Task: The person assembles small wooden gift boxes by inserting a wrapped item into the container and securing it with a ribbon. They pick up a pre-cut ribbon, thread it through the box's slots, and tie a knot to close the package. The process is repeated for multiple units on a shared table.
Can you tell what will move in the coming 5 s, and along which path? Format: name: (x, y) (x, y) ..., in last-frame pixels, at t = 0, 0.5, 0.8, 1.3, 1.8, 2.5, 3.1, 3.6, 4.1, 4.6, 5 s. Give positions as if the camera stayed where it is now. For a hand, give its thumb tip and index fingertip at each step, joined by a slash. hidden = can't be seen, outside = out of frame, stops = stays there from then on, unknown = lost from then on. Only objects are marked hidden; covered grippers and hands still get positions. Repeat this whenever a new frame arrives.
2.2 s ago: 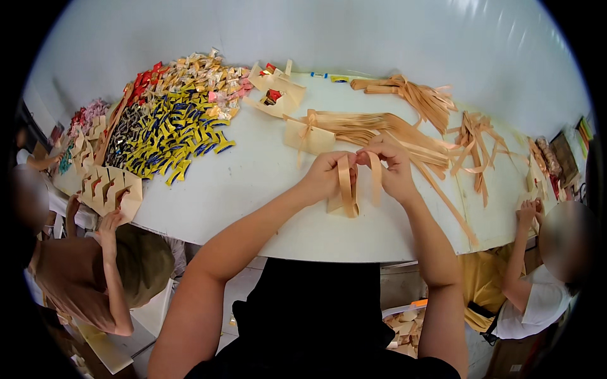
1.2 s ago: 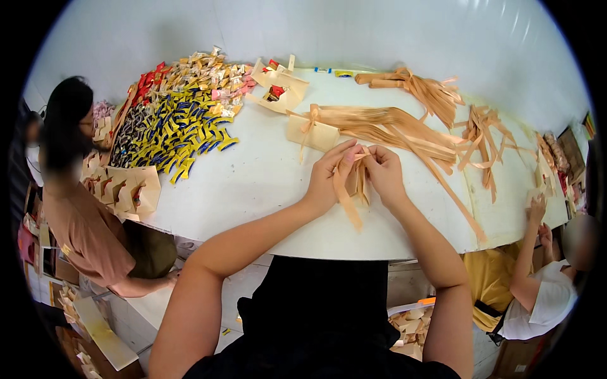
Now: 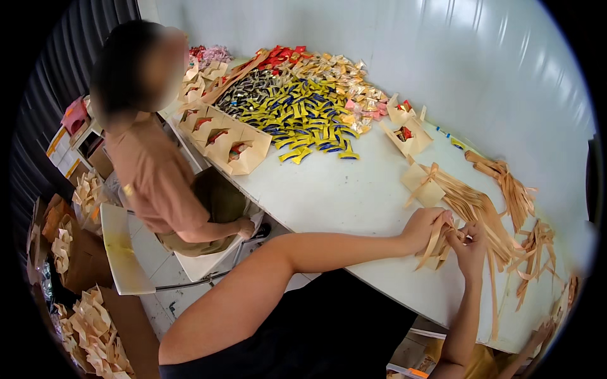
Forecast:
cream gift box: (438, 243) (441, 234) (439, 231) (433, 238) (435, 232) (429, 243) (432, 240) (430, 240) (434, 234) (423, 240) (419, 241)
cream gift box with ribbon bow: (422, 185) (422, 185) (422, 185) (422, 185) (422, 185) (422, 185) (422, 185) (422, 185) (431, 192) (441, 208) (433, 219)
peach satin ribbon: (440, 230) (444, 216) (446, 217) (442, 225) (442, 225) (452, 229) (443, 224) (446, 224) (442, 221) (429, 231) (426, 229)
left hand: (450, 214)/(446, 226) (433, 201)/(439, 202) (434, 209)/(436, 211) (437, 185)/(426, 150) (435, 227)/(432, 224) (444, 231)/(450, 227) (443, 215)/(441, 207) (444, 226)/(442, 227) (445, 195)/(442, 183) (428, 191)/(428, 190) (431, 200)/(432, 207)
right hand: (455, 233)/(461, 238) (483, 219)/(482, 232) (466, 224)/(470, 236) (460, 231)/(470, 218) (448, 228)/(450, 230) (459, 223)/(453, 235) (445, 236)/(443, 234) (443, 224)/(446, 222) (453, 225)/(460, 214) (433, 254)/(439, 225) (429, 247)/(437, 237)

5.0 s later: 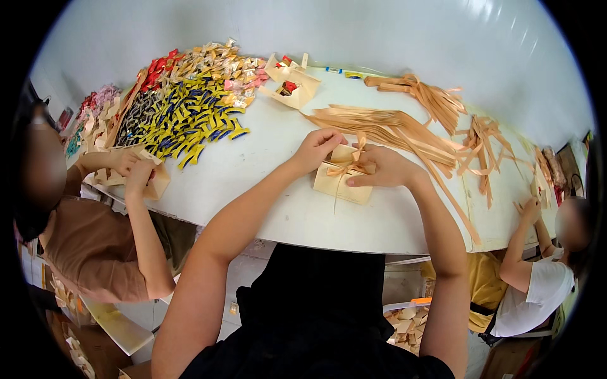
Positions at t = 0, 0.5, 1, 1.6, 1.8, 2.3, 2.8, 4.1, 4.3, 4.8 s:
cream gift box: (342, 183) (444, 285) hidden hidden hidden hidden hidden hidden hidden hidden
cream gift box with ribbon bow: (349, 155) (437, 263) hidden hidden hidden hidden hidden hidden hidden hidden
cream gift box: (292, 88) (296, 88) (309, 110) (345, 190) (345, 184) (346, 190) (363, 190) (345, 161) (347, 163) (349, 164)
peach satin ribbon: (343, 169) (463, 277) hidden hidden hidden hidden hidden hidden hidden hidden
peach satin ribbon: hidden hidden hidden hidden hidden hidden hidden (415, 68) (364, 157) (352, 165)
left hand: (339, 138)/(342, 144) (281, 90)/(284, 105) (277, 101)/(281, 108) (337, 165)/(344, 160) (342, 166)/(354, 166) (345, 181)/(357, 177) (357, 198)/(364, 183) (348, 166)/(342, 150) stops
right hand: (354, 184)/(360, 171) (463, 288)/(458, 277) (456, 239)/(455, 219) (362, 224)/(365, 204) (352, 210)/(353, 187) (349, 189)/(354, 174) (361, 148)/(362, 150) (409, 78)/(398, 80) (367, 159)/(365, 164) (355, 161)/(357, 172)

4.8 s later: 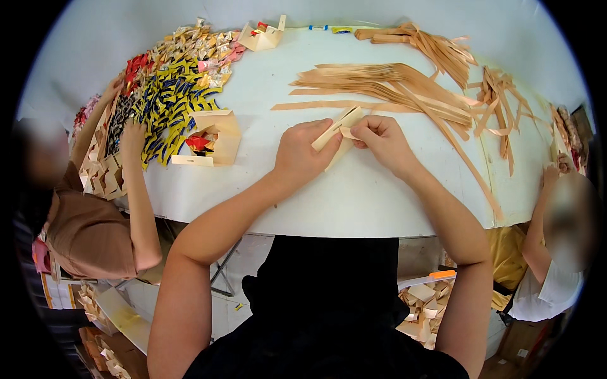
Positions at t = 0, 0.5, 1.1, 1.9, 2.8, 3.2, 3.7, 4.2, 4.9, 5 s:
cream gift box: (340, 135) (339, 135) (337, 136) (337, 137) (339, 148) (358, 139) (355, 140) (365, 133) (360, 144) (360, 143)
peach satin ribbon: (348, 134) (347, 133) (342, 129) (340, 131) (334, 127) (333, 121) (348, 101) (375, 97) (363, 122) (362, 123)
left hand: (338, 138)/(332, 122) (340, 138)/(334, 123) (338, 137)/(331, 123) (334, 136)/(334, 123) (330, 124)/(332, 126) (261, 88)/(259, 90) (349, 94)/(357, 112) (378, 113)/(378, 115) (361, 102)/(373, 115) (363, 103)/(373, 115)
right hand: (352, 128)/(355, 141) (350, 131)/(351, 138) (347, 129)/(348, 136) (345, 130)/(347, 135) (337, 131)/(354, 143) (357, 131)/(377, 140) (351, 127)/(369, 139) (392, 54)/(400, 82) (370, 141)/(373, 139) (370, 142)/(374, 140)

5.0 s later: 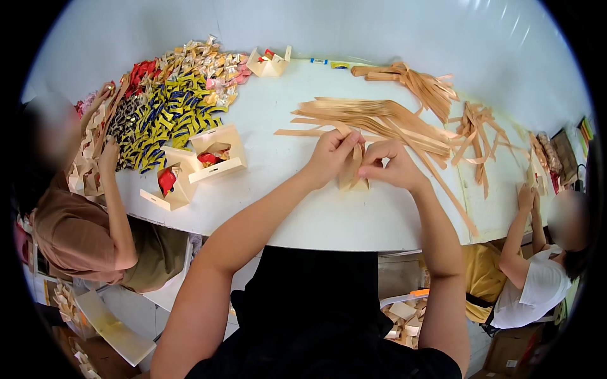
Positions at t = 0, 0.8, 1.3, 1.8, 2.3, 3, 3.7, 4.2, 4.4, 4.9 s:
cream gift box: (352, 169) (352, 165) (349, 151) (347, 157) (350, 161) (351, 169) (344, 171) (344, 169) (350, 152) hidden
peach satin ribbon: (355, 152) (343, 138) (353, 140) (349, 143) (349, 145) (364, 147) (354, 146) (349, 145) (355, 142) hidden
left hand: (357, 134)/(364, 145) (349, 134)/(356, 127) (311, 120)/(324, 137) (342, 140)/(331, 139) (347, 141)/(352, 141) (358, 157)/(352, 146) (349, 141)/(346, 138) (348, 143)/(351, 145) (336, 136)/(337, 139) (285, 266)/(284, 262)
right hand: (361, 168)/(365, 166) (362, 135)/(353, 139) (392, 122)/(385, 136) (363, 140)/(365, 149) (359, 149)/(361, 151) (372, 131)/(372, 144) (353, 150)/(354, 150) (354, 145)/(356, 145) (380, 146)/(383, 154) (487, 296)/(493, 273)

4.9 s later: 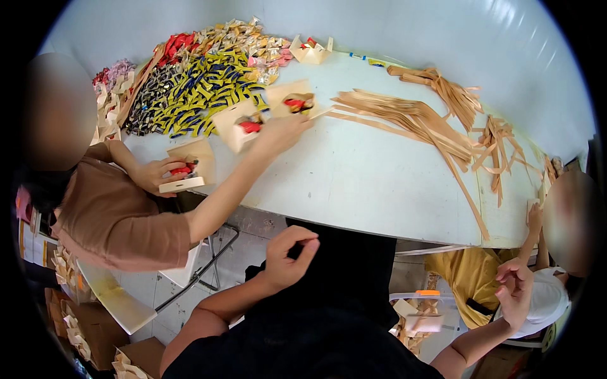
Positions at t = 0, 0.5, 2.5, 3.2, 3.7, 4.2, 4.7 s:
cream gift box: (242, 125) (242, 125) (242, 125) (341, 196) (352, 223) (338, 218) (354, 218)
peach satin ribbon: hidden hidden (503, 212) (373, 227) (369, 218) (365, 214) (383, 208)
left hand: (314, 240)/(314, 237) (273, 232)/(270, 227) (303, 119)/(304, 127) (326, 163)/(325, 163) (345, 206)/(350, 207) (339, 215)/(340, 205) (349, 221)/(355, 201)
right hand: (497, 289)/(502, 271) (377, 328)/(379, 317) (561, 274)/(567, 250) (372, 224)/(367, 213) (366, 218)/(367, 206) (355, 218)/(362, 206) (365, 210)/(379, 198)

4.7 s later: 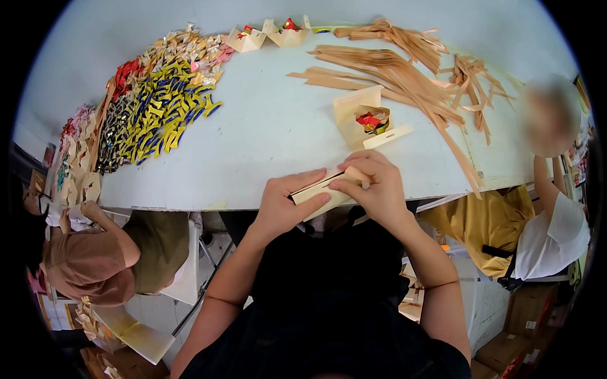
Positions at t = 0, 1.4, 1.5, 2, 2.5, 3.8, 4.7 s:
peach satin ribbon: (355, 175) (329, 176) (337, 187) (311, 177) (325, 147) (324, 168) (325, 174)
left hand: (324, 197)/(325, 175) (320, 174)/(322, 177) (308, 169)/(312, 172) (295, 183)/(287, 204) (320, 156)/(329, 164) (329, 160)/(338, 169) (318, 176)/(333, 161)
right hand: (335, 182)/(348, 166) (328, 178)/(340, 189) (322, 182)/(343, 191) (323, 183)/(341, 187) (321, 184)/(337, 184) (339, 208)/(342, 204) (333, 165)/(336, 171)

